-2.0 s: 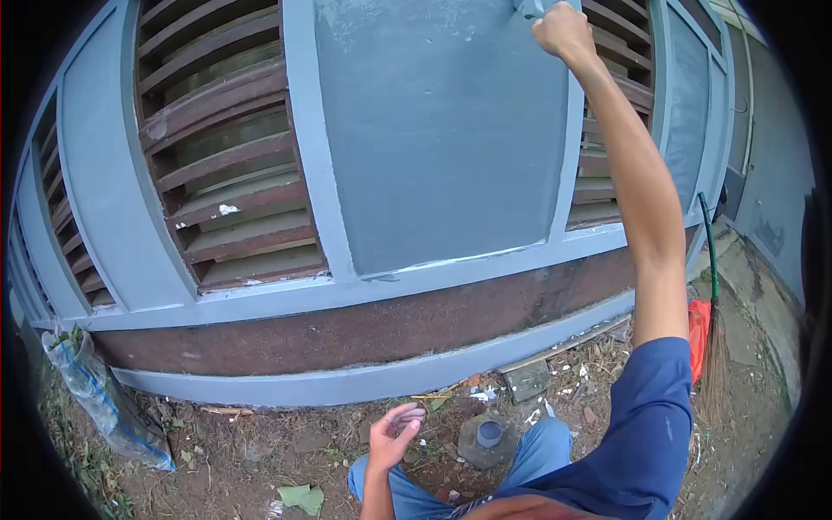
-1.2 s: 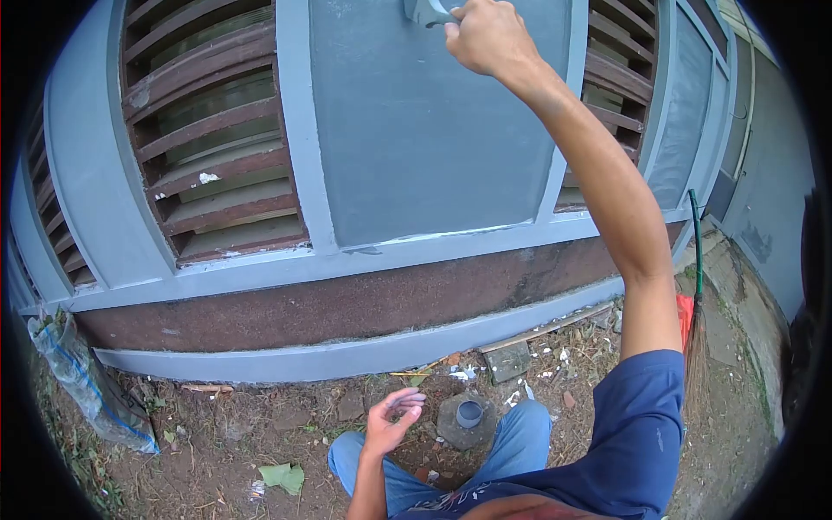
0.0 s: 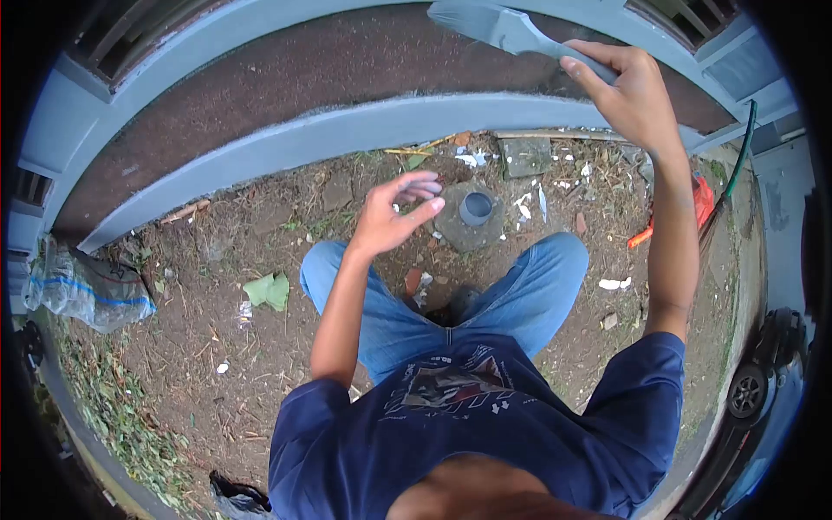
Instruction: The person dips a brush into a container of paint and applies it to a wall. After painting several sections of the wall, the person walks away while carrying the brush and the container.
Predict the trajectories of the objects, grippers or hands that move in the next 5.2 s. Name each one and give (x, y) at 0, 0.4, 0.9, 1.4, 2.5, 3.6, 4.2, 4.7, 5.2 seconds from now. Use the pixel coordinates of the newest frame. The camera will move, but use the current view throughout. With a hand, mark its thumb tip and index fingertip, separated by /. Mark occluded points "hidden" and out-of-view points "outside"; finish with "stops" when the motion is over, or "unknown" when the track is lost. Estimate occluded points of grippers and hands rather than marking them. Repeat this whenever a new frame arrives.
grey paintbrush: (517, 34) (499, 198) (491, 200) (482, 201) (490, 198) (497, 199) stops
left hand: (436, 206)/(433, 179) (428, 229)/(419, 210) (462, 236)/(454, 205) stops
right hand: (570, 63)/(573, 46) (527, 202)/(532, 198) (510, 197)/(517, 194) (490, 199)/(500, 192) (495, 195)/(499, 191) (507, 193)/(507, 186) stops

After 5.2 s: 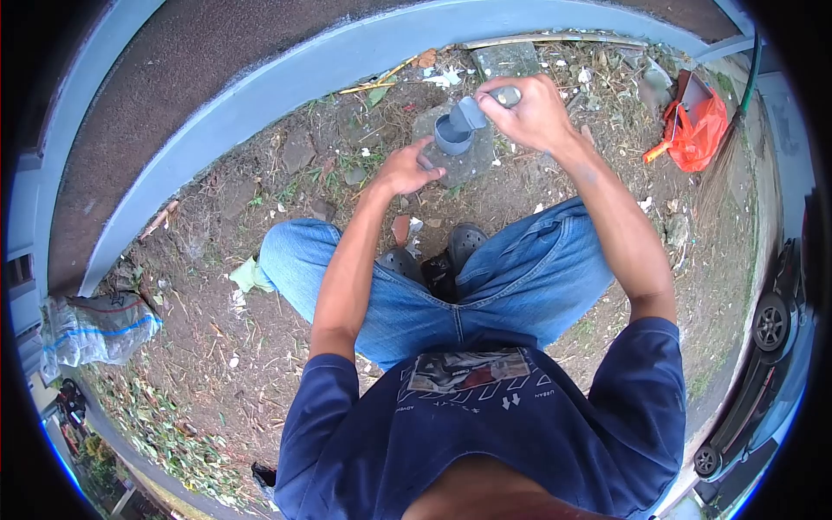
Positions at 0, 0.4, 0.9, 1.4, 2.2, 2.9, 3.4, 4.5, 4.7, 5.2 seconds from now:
grey paintbrush: (472, 114) (474, 115) (473, 114) (473, 113) (475, 116) (475, 117) (474, 114) (501, 102) (506, 98) (512, 92)

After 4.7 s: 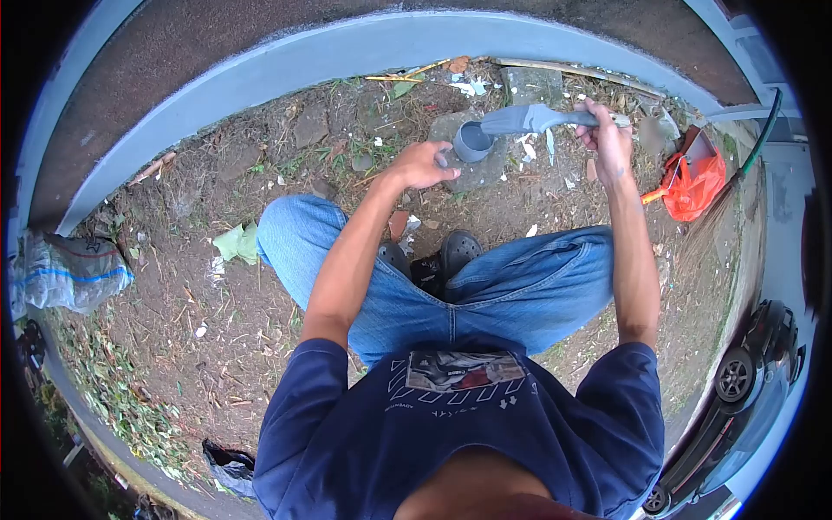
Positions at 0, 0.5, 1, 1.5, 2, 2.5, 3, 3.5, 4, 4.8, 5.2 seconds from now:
grey paintbrush: (539, 118) (547, 114) (565, 109) (590, 78) hidden hidden hidden hidden hidden hidden hidden
left hand: (458, 176)/(447, 146) (456, 176)/(445, 146) (441, 169)/(434, 136) (422, 170)/(407, 133) (425, 165)/(408, 131) unknown
right hand: (590, 100)/(576, 107) (598, 98)/(583, 104) (624, 102)/(605, 105) (659, 102)/(635, 92) unknown

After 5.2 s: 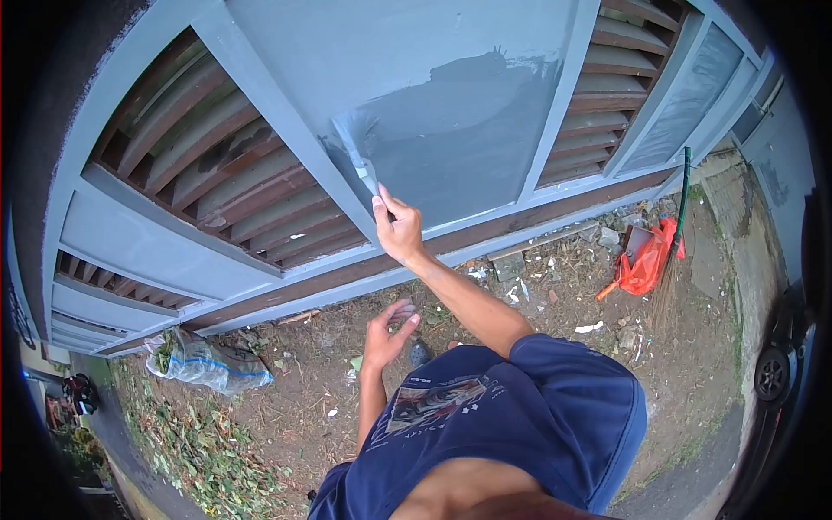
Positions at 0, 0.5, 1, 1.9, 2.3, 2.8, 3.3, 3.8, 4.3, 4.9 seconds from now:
grey paintbrush: (365, 170) (532, 115) (442, 112) (525, 91) (402, 149) (337, 143) (368, 186) (455, 104) (346, 180) (384, 154)
left hand: (417, 319)/(408, 301) (423, 303)/(413, 284) (417, 298)/(407, 280) (420, 308)/(412, 289) (414, 321)/(404, 302) (398, 325)/(390, 307) (402, 326)/(395, 307) (396, 320)/(388, 302) (388, 323)/(379, 306) (397, 322)/(388, 304)
right hand: (382, 199)/(386, 182) (523, 138)/(529, 130) (454, 143)/(458, 127) (524, 123)/(524, 115) (410, 176)/(412, 171) (351, 170)/(352, 161) (384, 202)/(385, 200) (469, 134)/(468, 126) (370, 201)/(373, 186) (393, 188)/(396, 179)

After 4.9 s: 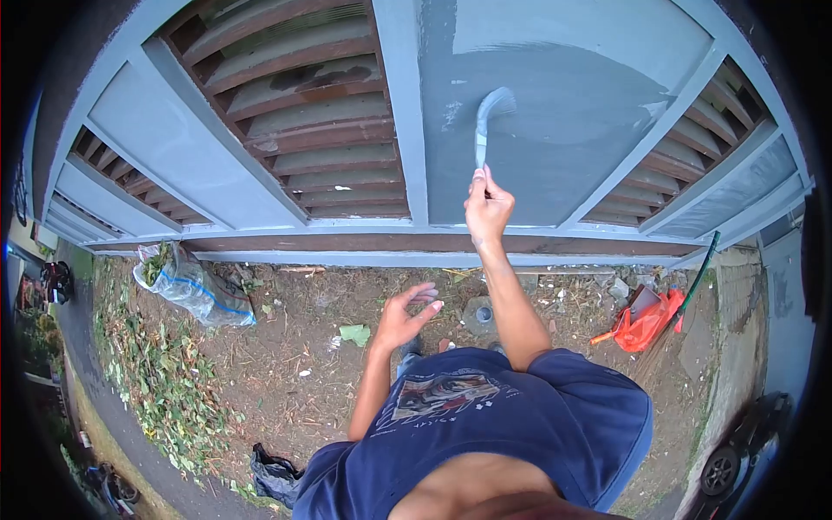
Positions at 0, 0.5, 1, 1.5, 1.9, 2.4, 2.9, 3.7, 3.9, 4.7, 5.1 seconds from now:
grey paintbrush: (481, 139) (587, 157) (476, 176) (545, 141) (538, 141) (590, 149) (612, 149) (609, 187) (602, 192) (668, 121) (680, 91)
left hand: (440, 306)/(433, 285) (468, 286)/(469, 262) (437, 283)/(433, 260) (454, 284)/(453, 263) (478, 280)/(478, 260) (491, 283)/(492, 263) (493, 276)/(496, 257) (508, 287)/(511, 268) unknown
right hand: (480, 174)/(483, 167) (571, 186)/(573, 179) (478, 206)/(484, 199) (531, 168)/(530, 162) (542, 172)/(543, 164) (582, 173)/(582, 169) (606, 174)/(609, 169) (605, 204)/(602, 204) (600, 208)/(594, 205) (659, 143)/(653, 139) (670, 116)/(674, 116)

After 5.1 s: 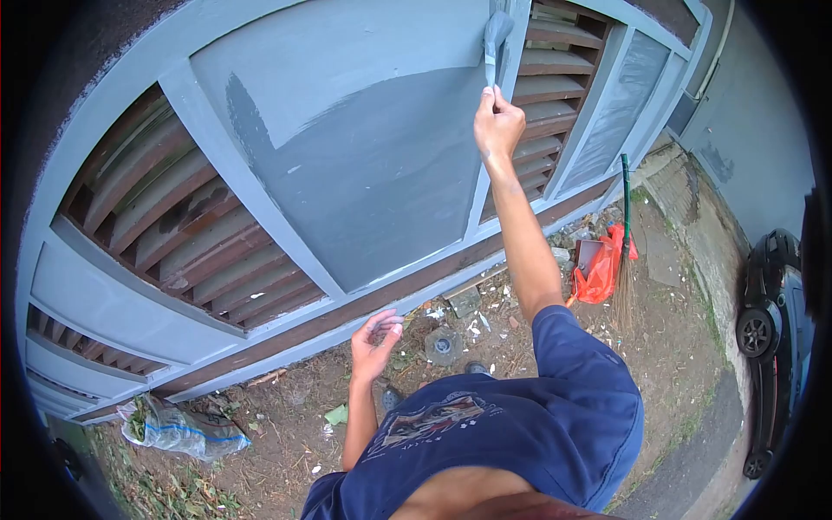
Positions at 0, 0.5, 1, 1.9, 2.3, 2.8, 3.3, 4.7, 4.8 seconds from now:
grey paintbrush: (490, 62) (307, 91) (304, 85) (281, 160) (301, 154) (254, 80) (422, 41) (297, 167) (313, 156)
left hand: (400, 328)/(394, 312) (396, 332)/(390, 315) (381, 335)/(374, 317) (376, 347)/(369, 331) (371, 348)/(363, 333) (379, 343)/(372, 327) (376, 339)/(369, 323) (397, 333)/(391, 315) (397, 333)/(392, 315)
right hand: (489, 92)/(497, 88) (334, 121)/(341, 101) (327, 118)/(328, 96) (321, 174)/(307, 153) (344, 158)/(322, 143) (287, 108)/(283, 83) (426, 81)/(440, 65) (327, 186)/(331, 198) (337, 179)/(339, 193)

